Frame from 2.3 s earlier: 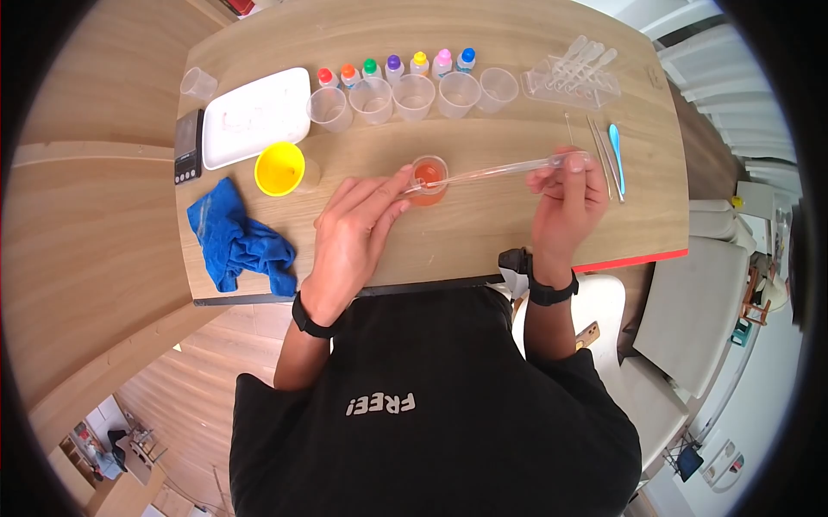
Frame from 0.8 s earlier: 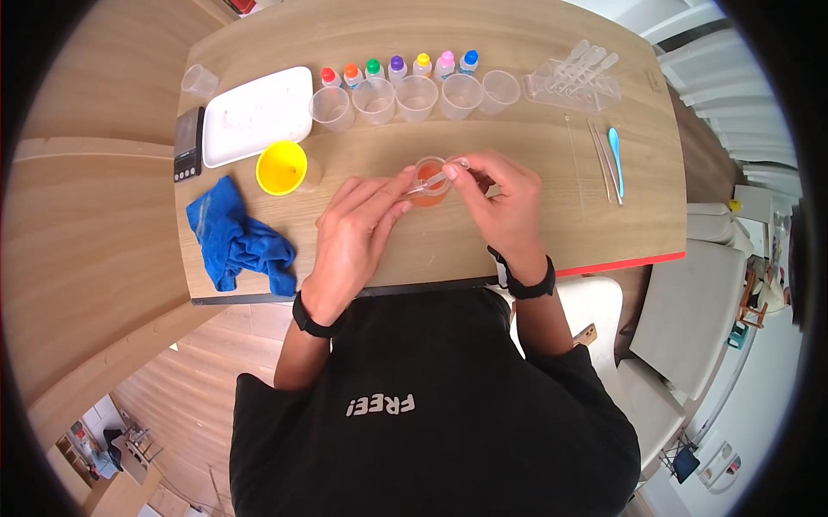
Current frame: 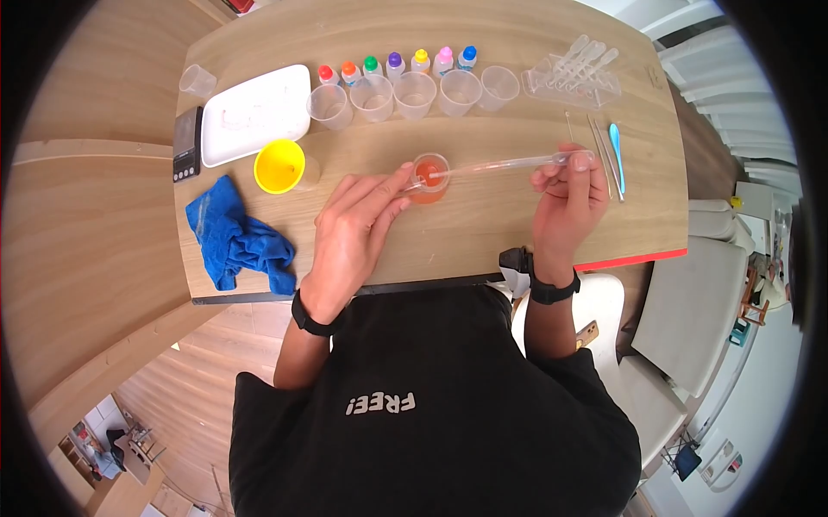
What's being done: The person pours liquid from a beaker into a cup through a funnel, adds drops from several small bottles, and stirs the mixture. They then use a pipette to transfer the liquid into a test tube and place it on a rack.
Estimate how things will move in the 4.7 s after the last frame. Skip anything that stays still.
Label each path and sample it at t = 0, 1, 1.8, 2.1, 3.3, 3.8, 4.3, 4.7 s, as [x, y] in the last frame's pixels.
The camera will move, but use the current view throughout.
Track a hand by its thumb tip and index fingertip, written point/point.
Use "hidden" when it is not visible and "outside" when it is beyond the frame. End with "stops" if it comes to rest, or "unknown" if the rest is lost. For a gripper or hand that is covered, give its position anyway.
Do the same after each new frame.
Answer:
clear plastic pipette: [512, 164] [451, 170] [512, 161] [501, 168] [441, 177] stops
test tube with orange liquid: [405, 189] [404, 190] [404, 190] [404, 190] [403, 225] [481, 253] [666, 97] [643, 78]
right hand: [575, 155]/[563, 147] [462, 165]/[464, 158] [575, 156]/[561, 146] [559, 156]/[547, 151] [446, 256]/[454, 190] [490, 274]/[494, 247] [699, 94]/[699, 93] [670, 70]/[672, 67]

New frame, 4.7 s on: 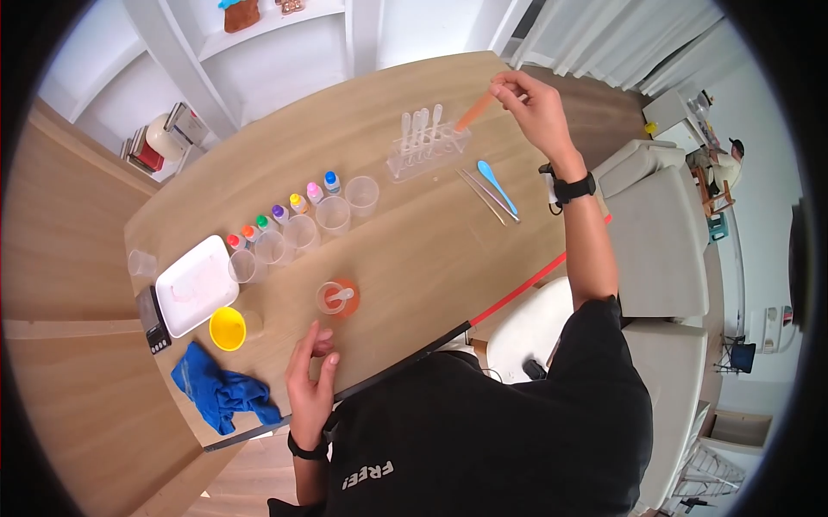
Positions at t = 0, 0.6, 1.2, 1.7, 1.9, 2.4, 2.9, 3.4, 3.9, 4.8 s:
clear plastic pipette: [340, 296] [340, 296] [340, 296] [340, 296] [340, 296] [338, 294] [342, 291] [372, 277] [384, 267] [338, 296]
test tube with orange liquid: [475, 110] [455, 129] stops
clear test tube: hidden hidden [475, 90] [361, 361] [349, 353] [311, 331] [309, 327] [314, 322] [319, 317] [319, 318]
left hand: [333, 355]/[316, 321] [335, 357]/[317, 323] [330, 359]/[311, 327] [365, 370]/[357, 341] [348, 364]/[342, 337] [313, 350]/[306, 332] [314, 341]/[306, 319] [318, 333]/[306, 304] stops
right hand: [491, 87]/[495, 81] [470, 108]/[468, 96] [508, 76]/[509, 70] [368, 374]/[356, 350] [379, 330]/[376, 286] [340, 294]/[337, 284] [340, 295]/[336, 285] [393, 258]/[384, 250] [425, 232]/[406, 234] [337, 301]/[334, 286]

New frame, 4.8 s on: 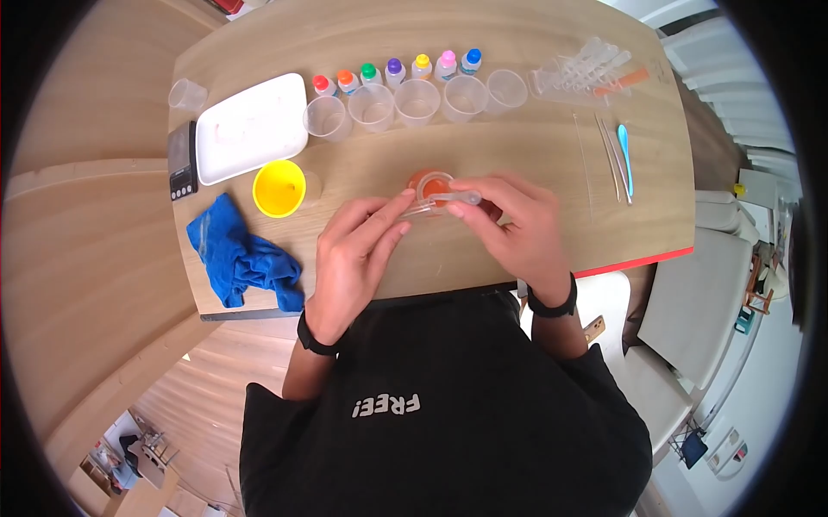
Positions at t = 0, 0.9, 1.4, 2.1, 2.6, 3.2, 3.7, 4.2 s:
clear plastic pipette: [454, 196] [480, 188] [525, 187] [518, 191] [448, 199] [500, 188] [500, 194] [505, 189]
right hand: [452, 203]/[456, 184] [489, 187]/[485, 173] [591, 175]/[563, 166] [553, 190]/[549, 178] [445, 197]/[448, 187] [527, 178]/[517, 169] [546, 179]/[529, 174] [534, 186]/[533, 172]

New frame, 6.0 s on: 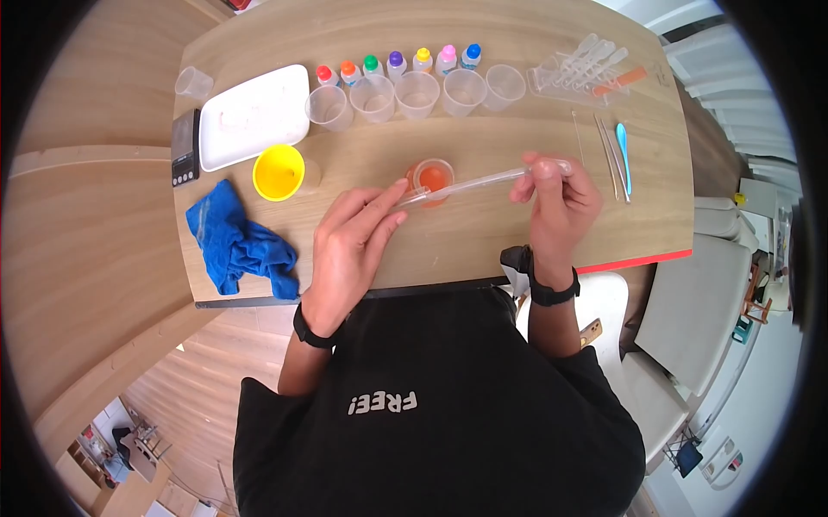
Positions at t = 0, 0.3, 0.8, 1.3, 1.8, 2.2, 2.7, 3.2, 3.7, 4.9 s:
clear plastic pipette: [492, 180] [514, 170] [442, 186] [483, 177] [520, 173] [493, 181] [447, 178] [455, 176] [529, 172] [444, 181]
right hand: [542, 161]/[523, 156] [555, 167]/[542, 157] [446, 180]/[448, 174] [500, 173]/[498, 162] [583, 161]/[557, 149] [543, 166]/[527, 159] [450, 177]/[454, 167] [458, 170]/[457, 166] [594, 160]/[568, 153] [443, 179]/[451, 171]

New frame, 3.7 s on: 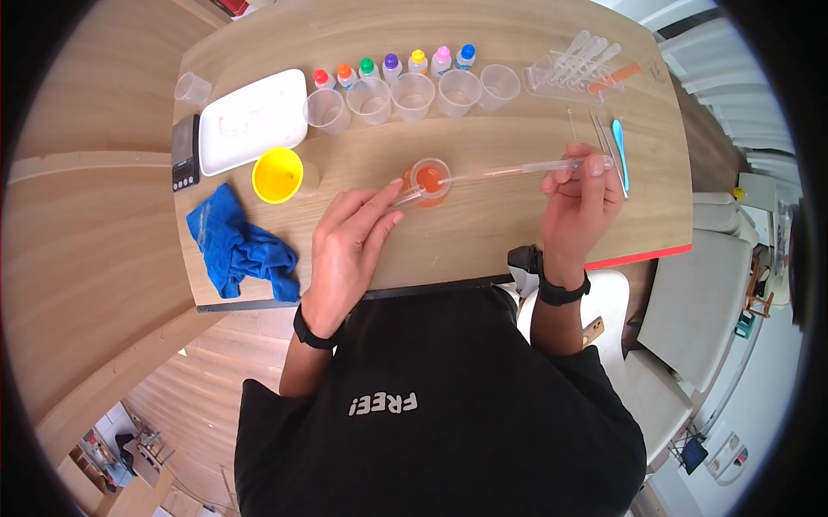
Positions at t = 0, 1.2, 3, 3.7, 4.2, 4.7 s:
clear plastic pipette: [524, 168] [441, 179] [514, 173] [440, 175] [444, 171] [518, 165]
right hand: [589, 154]/[563, 148] [439, 177]/[447, 170] [564, 160]/[562, 160] [438, 170]/[449, 170] [442, 167]/[448, 159] [573, 151]/[556, 147]

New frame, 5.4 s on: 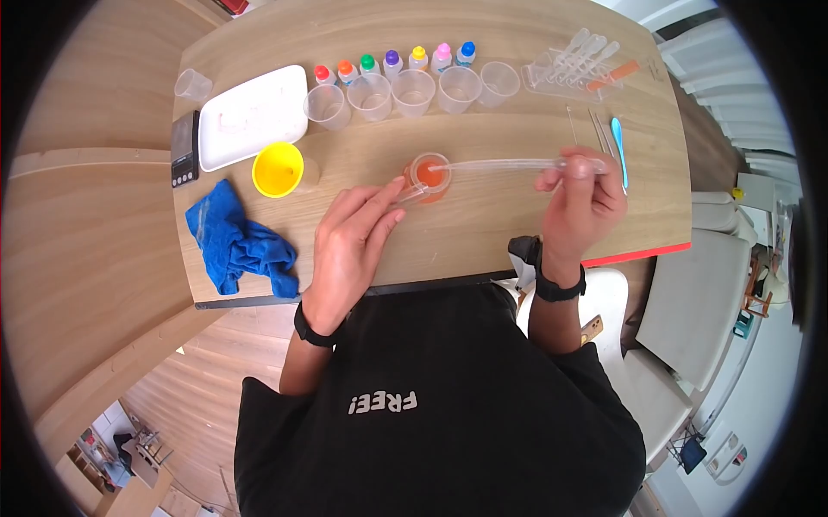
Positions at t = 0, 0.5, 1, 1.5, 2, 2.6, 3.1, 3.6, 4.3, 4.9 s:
clear plastic pipette: [517, 164] [440, 171] [441, 170] [476, 166] [513, 173] [475, 167] [439, 173] [445, 168] [504, 174] [501, 166]
right hand: [558, 159]/[556, 155] [436, 166]/[446, 163] [438, 161]/[446, 160] [487, 155]/[488, 151] [566, 156]/[551, 156] [489, 162]/[495, 153] [437, 163]/[444, 162] [439, 162]/[447, 156] [550, 159]/[540, 153] [537, 161]/[534, 154]

